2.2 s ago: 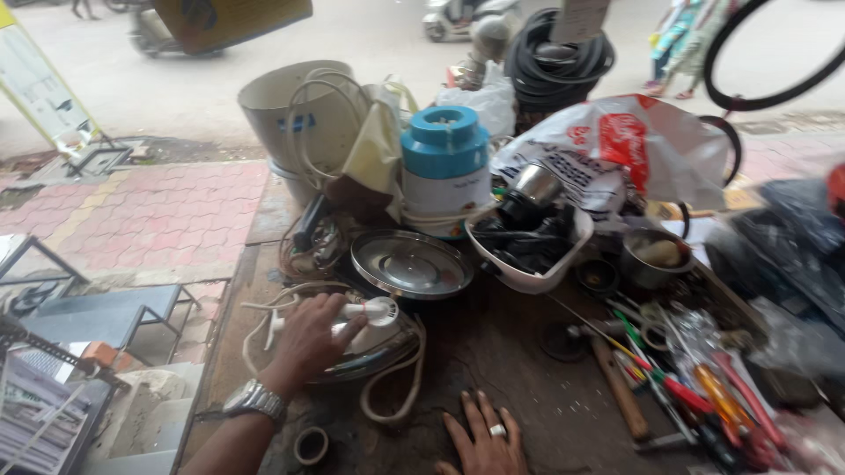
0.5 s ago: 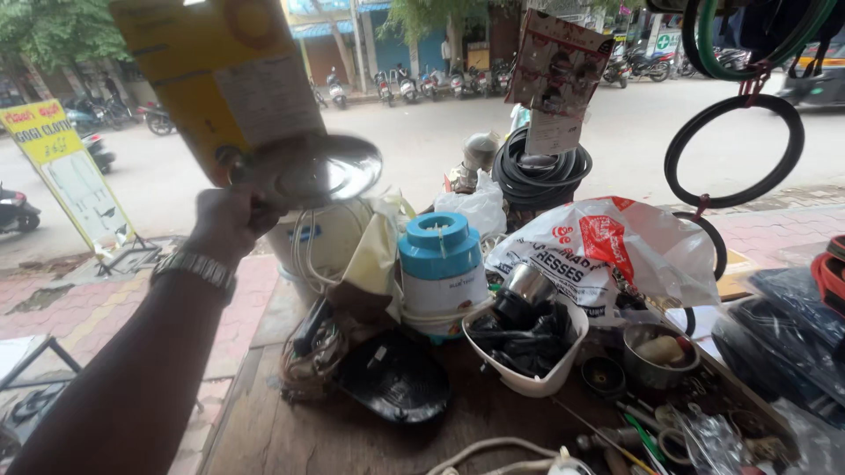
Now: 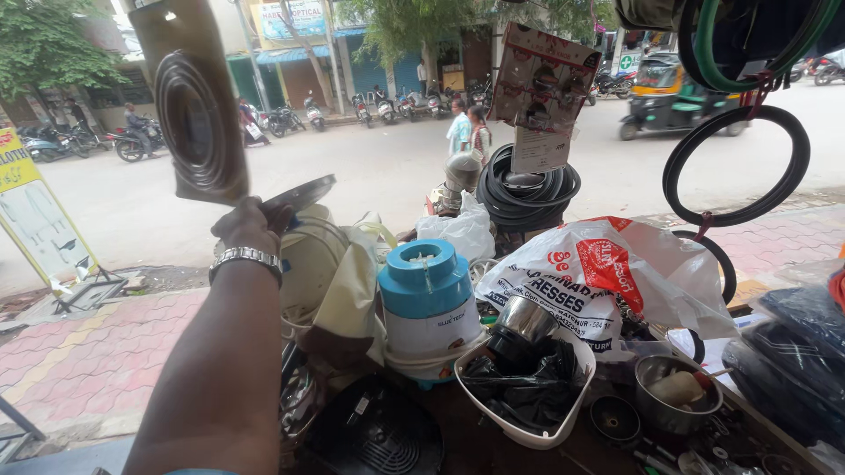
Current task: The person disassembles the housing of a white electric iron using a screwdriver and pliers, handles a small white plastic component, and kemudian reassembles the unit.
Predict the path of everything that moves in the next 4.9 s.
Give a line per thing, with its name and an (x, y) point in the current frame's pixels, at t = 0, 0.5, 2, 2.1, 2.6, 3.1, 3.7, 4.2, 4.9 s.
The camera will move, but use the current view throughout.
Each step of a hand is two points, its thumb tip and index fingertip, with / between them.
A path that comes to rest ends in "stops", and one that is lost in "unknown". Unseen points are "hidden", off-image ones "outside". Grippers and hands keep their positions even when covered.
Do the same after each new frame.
round steel lid: (280, 205) (332, 215) stops
left hand: (257, 197)/(267, 203) (408, 393)/(412, 394) outside/(446, 464) outside/(446, 461) outside outside outside outside outside

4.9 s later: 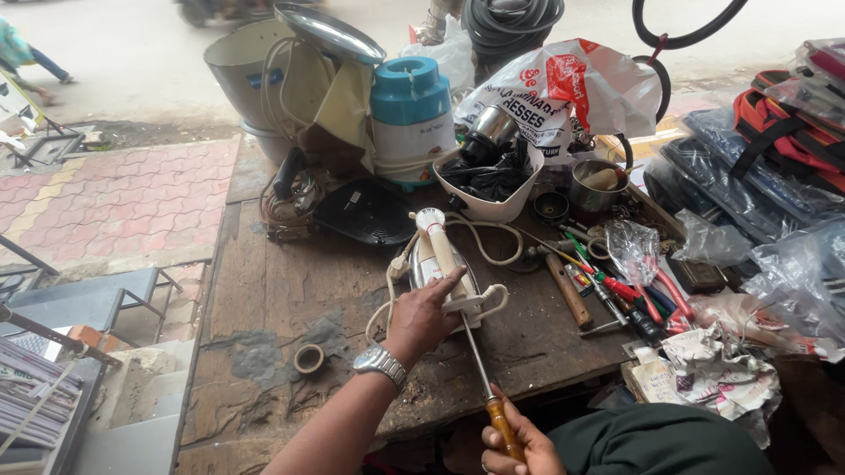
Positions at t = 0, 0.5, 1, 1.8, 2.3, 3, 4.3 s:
long orange-handled screwdriver: (491, 396) (489, 397) (494, 394) (495, 395) (556, 388) (591, 372) (508, 331)
white plastic rear cover of the iron: (462, 307) (463, 307) (463, 308) (464, 307) (460, 313) (463, 265) (464, 268)
left hand: (462, 314)/(461, 267) (463, 313)/(463, 263) (462, 316)/(462, 265) (461, 318)/(464, 264) (470, 314)/(473, 278) (460, 230)/(457, 215) (461, 236)/(459, 220)
right hand: (514, 413)/(492, 389) (511, 413)/(492, 413) (496, 415)/(503, 403) (507, 412)/(495, 395) (561, 414)/(565, 388) (589, 388)/(602, 373) (651, 327)/(649, 319)

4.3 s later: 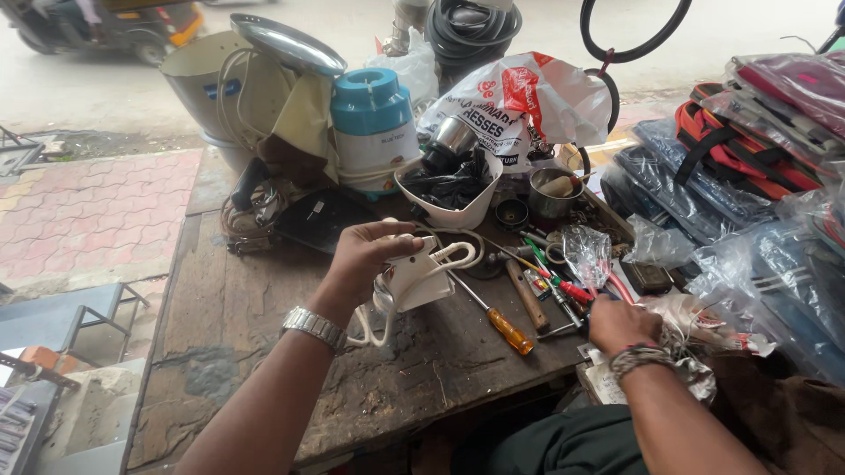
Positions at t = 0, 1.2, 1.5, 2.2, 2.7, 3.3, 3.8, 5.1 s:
white electric iron: (409, 270) (394, 268) (388, 266) (390, 264) (390, 257) (392, 261) (393, 261) (399, 260)
screwdriver with black-taped handle: (597, 311) (465, 264) (425, 260) (418, 238) (415, 229) (413, 240) (423, 237) (448, 237)
white plastic rear cover of the iron: (420, 276) (405, 267) (402, 267) (404, 266) (405, 256) (409, 259) stops
left hand: (416, 245)/(416, 229) (400, 234)/(400, 220) (397, 232)/(398, 220) (402, 229)/(405, 220) (397, 225)/(401, 215) (400, 226)/(405, 218) (403, 226)/(406, 217) (408, 224)/(411, 216)
right hand: (606, 331)/(605, 323) (460, 277)/(499, 232) (406, 262)/(439, 220) (389, 264)/(447, 230) (405, 245)/(394, 205) (408, 249)/(400, 208) (418, 272)/(394, 204) (466, 248)/(488, 213)

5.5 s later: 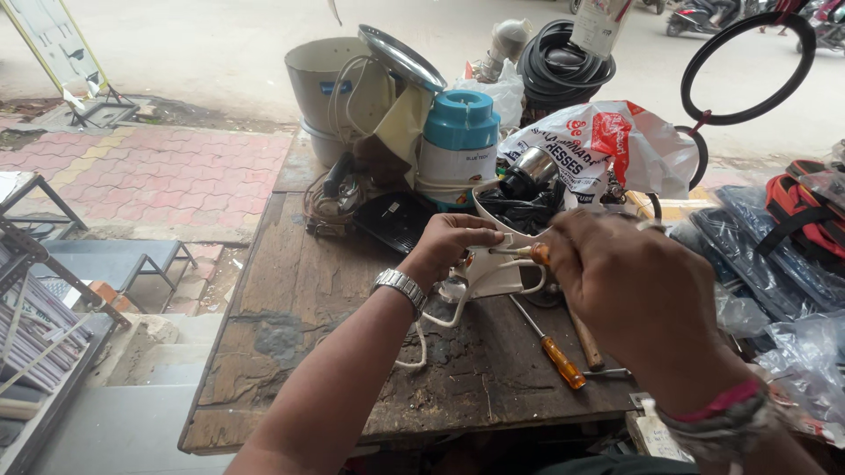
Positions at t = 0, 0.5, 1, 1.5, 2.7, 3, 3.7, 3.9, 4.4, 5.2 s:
white electric iron: (478, 268) (480, 266) (480, 270) (479, 271) (478, 271) (478, 272) (482, 307) (477, 315) (472, 301) (472, 304)
screwdriver with black-taped handle: (543, 252) (543, 250) (534, 262) (544, 258) (534, 256) (543, 259) (667, 306) (645, 328) (612, 328) (612, 343)
white plastic rear cover of the iron: (492, 269) (495, 268) (494, 272) (494, 272) (491, 272) (491, 276) (496, 353) (496, 366) (491, 351) (495, 361)
left hand: (497, 236)/(497, 229) (496, 235)/(495, 228) (498, 240)/(496, 231) (496, 241)/(496, 233) (494, 241)/(493, 233) (497, 241)/(497, 235) (511, 334)/(509, 312) (510, 366)/(509, 341) (494, 325)/(502, 318) (493, 343)/(496, 324)
right hand: (564, 261)/(588, 240) (537, 258)/(538, 214) (516, 284)/(511, 232) (548, 262)/(576, 207) (545, 272)/(574, 221) (532, 273)/(541, 220) (677, 311)/(686, 302) (645, 333)/(650, 320) (590, 355)/(597, 320) (496, 365)/(512, 338)

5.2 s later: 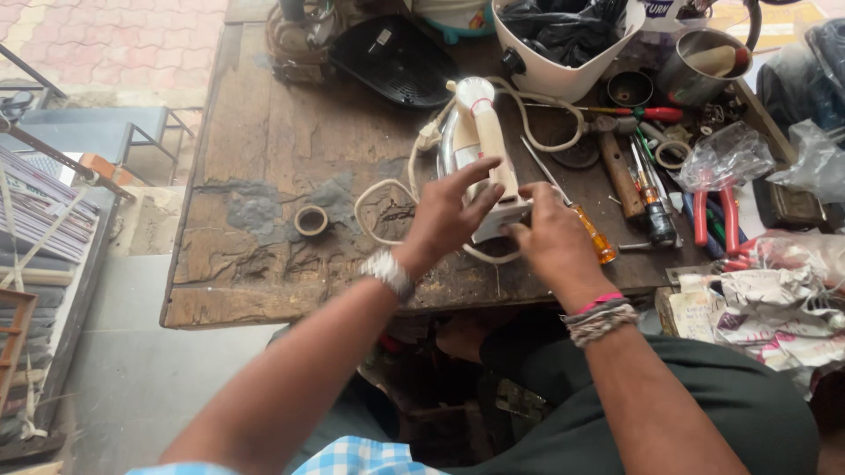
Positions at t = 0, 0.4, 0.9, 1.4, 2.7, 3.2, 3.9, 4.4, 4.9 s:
white plastic rear cover of the iron: (502, 220) (512, 217) (413, 154) (336, 156) (351, 159) stops
left hand: (502, 200)/(507, 178) (503, 233)/(495, 226) (381, 135)/(388, 139) (330, 129)/(324, 136) (481, 214)/(499, 159) (485, 218)/(500, 160) (483, 217)/(498, 163) (480, 212)/(479, 169) (477, 216)/(467, 207)
right hand: (505, 225)/(526, 193) (533, 209)/(529, 199) (541, 204)/(549, 180) (531, 207)/(541, 187) (540, 236)/(529, 221) (511, 216)/(517, 202) (501, 222)/(506, 218) (508, 230)/(513, 219) (510, 233)/(517, 219)

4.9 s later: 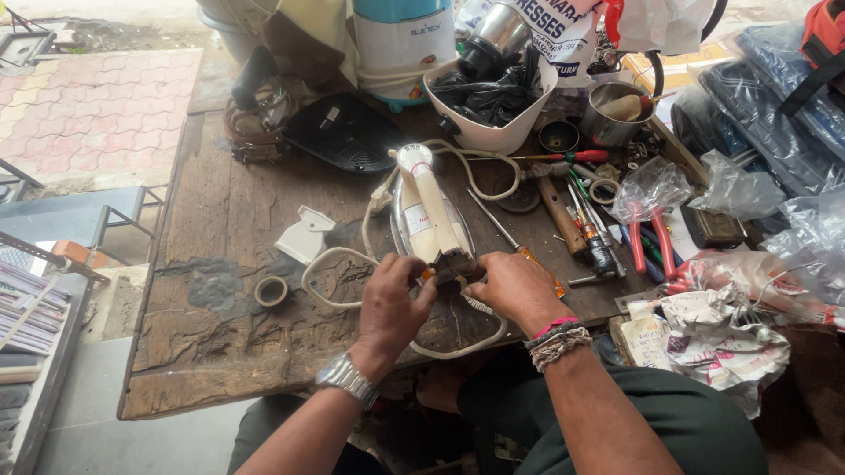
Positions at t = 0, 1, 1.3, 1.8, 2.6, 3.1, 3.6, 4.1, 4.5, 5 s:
small orange plastic piece: (428, 274) (272, 258) (274, 262) (277, 271) stops
small white plastic bottle with nozzle: hidden hidden hidden hidden hidden hidden hidden (589, 178) (499, 179) (499, 180)
left hand: (431, 280)/(422, 271) (284, 264)/(277, 257) (284, 261)/(277, 246) (436, 297)/(429, 283) (432, 278)/(434, 266) (441, 313)/(430, 286) (439, 331)/(427, 305) (433, 325)/(422, 305) (457, 233)/(454, 228) (481, 199)/(482, 187)
right hand: (466, 293)/(473, 277) (473, 289)/(481, 274) (474, 291)/(485, 278) (456, 283)/(462, 268) (461, 280)/(465, 266) (564, 225)/(564, 214) (618, 233)/(611, 215) (603, 185)/(599, 179) (512, 194)/(502, 196) (510, 195)/(506, 186)

